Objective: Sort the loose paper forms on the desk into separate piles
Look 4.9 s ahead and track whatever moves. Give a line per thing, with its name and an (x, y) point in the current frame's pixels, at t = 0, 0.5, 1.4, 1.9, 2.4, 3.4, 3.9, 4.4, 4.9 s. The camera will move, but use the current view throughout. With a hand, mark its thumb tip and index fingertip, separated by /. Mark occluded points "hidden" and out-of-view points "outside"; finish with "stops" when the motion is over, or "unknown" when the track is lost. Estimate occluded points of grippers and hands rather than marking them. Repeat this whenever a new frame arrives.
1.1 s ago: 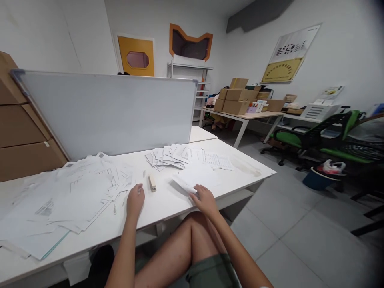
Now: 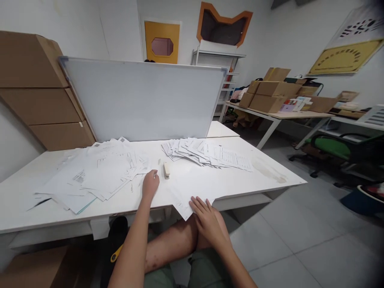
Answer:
blank-faced white paper set: (187, 197) (181, 197) (176, 195) (179, 196) (179, 196) (181, 195) (185, 187) stops
lightly printed paper form set: hidden hidden (204, 193) hidden hidden (230, 188) stops
left hand: (156, 175)/(158, 171) (157, 178)/(160, 174) (154, 176)/(158, 174) (160, 177)/(160, 167) (160, 176)/(159, 167) (160, 177)/(158, 169) (162, 179)/(164, 171) (164, 180)/(165, 176) (163, 180)/(171, 172)
right hand: (200, 216)/(187, 202) (182, 222)/(170, 209) (190, 219)/(176, 204) unknown

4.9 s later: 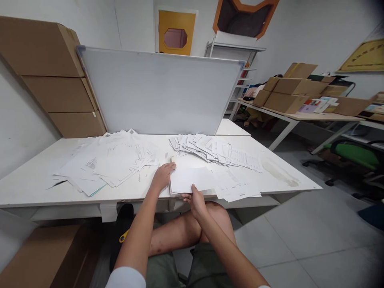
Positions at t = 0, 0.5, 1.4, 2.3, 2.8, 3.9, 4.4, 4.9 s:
blank-faced white paper set: (192, 180) (192, 181) (193, 180) (194, 182) (192, 183) (194, 181) (223, 191) (122, 162)
left hand: (169, 172)/(177, 165) (169, 172)/(177, 167) (172, 172)/(176, 168) (171, 171)/(175, 171) (172, 172)/(176, 171) (170, 173)/(177, 171) (162, 166)/(164, 157) (167, 172)/(165, 165)
right hand: (191, 183)/(190, 186) (192, 184)/(190, 187) (192, 185)/(187, 189) (189, 187)/(183, 196) (190, 188)/(183, 196) (190, 185)/(187, 190) (204, 193)/(198, 206) (130, 161)/(129, 164)

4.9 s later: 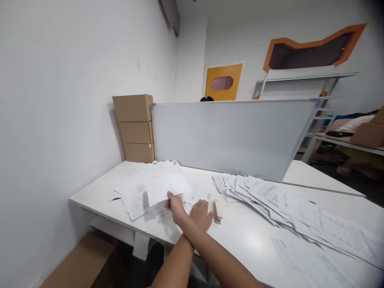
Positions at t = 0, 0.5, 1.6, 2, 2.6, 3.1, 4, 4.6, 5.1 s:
blank-faced white paper set: (167, 188) (162, 176) (162, 176) (162, 176) (162, 176) (162, 176) (162, 176) hidden hidden
lightly printed paper form set: (318, 268) (318, 268) (247, 243) (250, 244) (257, 250) (248, 239) (251, 238) (173, 174) (171, 168)
cream stapler: (217, 210) (217, 210) (217, 210) (217, 210) (217, 210) (217, 210) (219, 199) hidden hidden
left hand: (211, 212)/(208, 203) (227, 221)/(227, 212) (211, 211)/(213, 215) (213, 214)/(213, 217) (213, 211)/(214, 211) (211, 207)/(215, 202) (214, 207)/(224, 206) (224, 207)/(228, 199) (223, 202)/(226, 195)
right hand: (174, 190)/(172, 192) (226, 240)/(226, 217) (256, 272)/(244, 257) (240, 269)/(234, 250) (254, 262)/(252, 264) (238, 241)/(237, 244) (248, 247)/(245, 252) (183, 186)/(182, 182) (257, 194)/(257, 189)

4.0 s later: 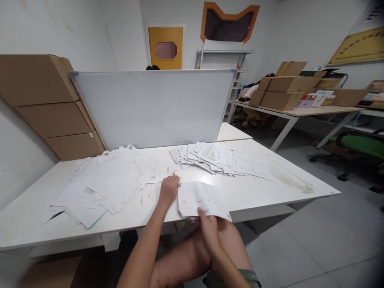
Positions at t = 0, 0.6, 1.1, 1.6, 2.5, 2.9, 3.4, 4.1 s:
lightly printed paper form set: (200, 199) (124, 171) (117, 167) stops
paper form set with printed tables: (252, 166) (252, 166) (252, 166) (255, 162) (258, 164) (256, 163) (254, 163) (221, 192)
left hand: (174, 184)/(181, 180) (181, 182)/(183, 173) (180, 177)/(181, 170) (179, 177)/(181, 173) stops
right hand: (199, 206)/(198, 209) (140, 177)/(139, 174) (202, 162)/(202, 158) (242, 166)/(244, 167) (242, 168)/(239, 165) (234, 164)/(239, 166) (236, 165)/(239, 165) (219, 213)/(216, 199)

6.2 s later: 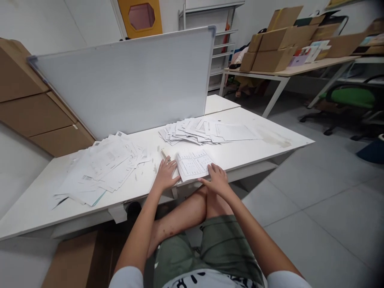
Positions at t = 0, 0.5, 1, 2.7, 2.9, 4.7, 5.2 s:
paper form set with printed tables: (194, 165) (196, 164) (196, 163) (190, 171) (197, 174) (191, 176) (191, 176)
left hand: (180, 176)/(179, 165) (180, 173)/(177, 160) (179, 174)/(178, 164) (178, 173)/(177, 165) (176, 173)/(177, 169) (169, 171)/(170, 168) (169, 169)/(168, 166)
right hand: (200, 177)/(208, 166) (206, 173)/(208, 165) (206, 171)/(209, 165) (213, 183)/(206, 177) (224, 181)/(219, 175) (209, 184)/(214, 174) (210, 182)/(213, 173)

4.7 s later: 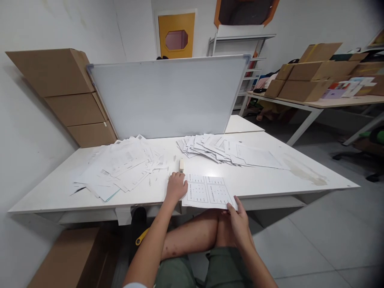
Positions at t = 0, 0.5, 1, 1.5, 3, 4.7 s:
paper form set with printed tables: (208, 192) (207, 192) (207, 191) (206, 193) (201, 185) hidden
left hand: (185, 181)/(186, 178) (185, 180)/(185, 176) (186, 180)/(184, 176) (186, 180)/(185, 175) (178, 176)/(184, 171) (179, 177)/(173, 170)
right hand: (227, 205)/(233, 195) (228, 203)/(232, 194) (230, 204)/(233, 194) (228, 203)/(232, 195) (191, 194)/(191, 198) unknown

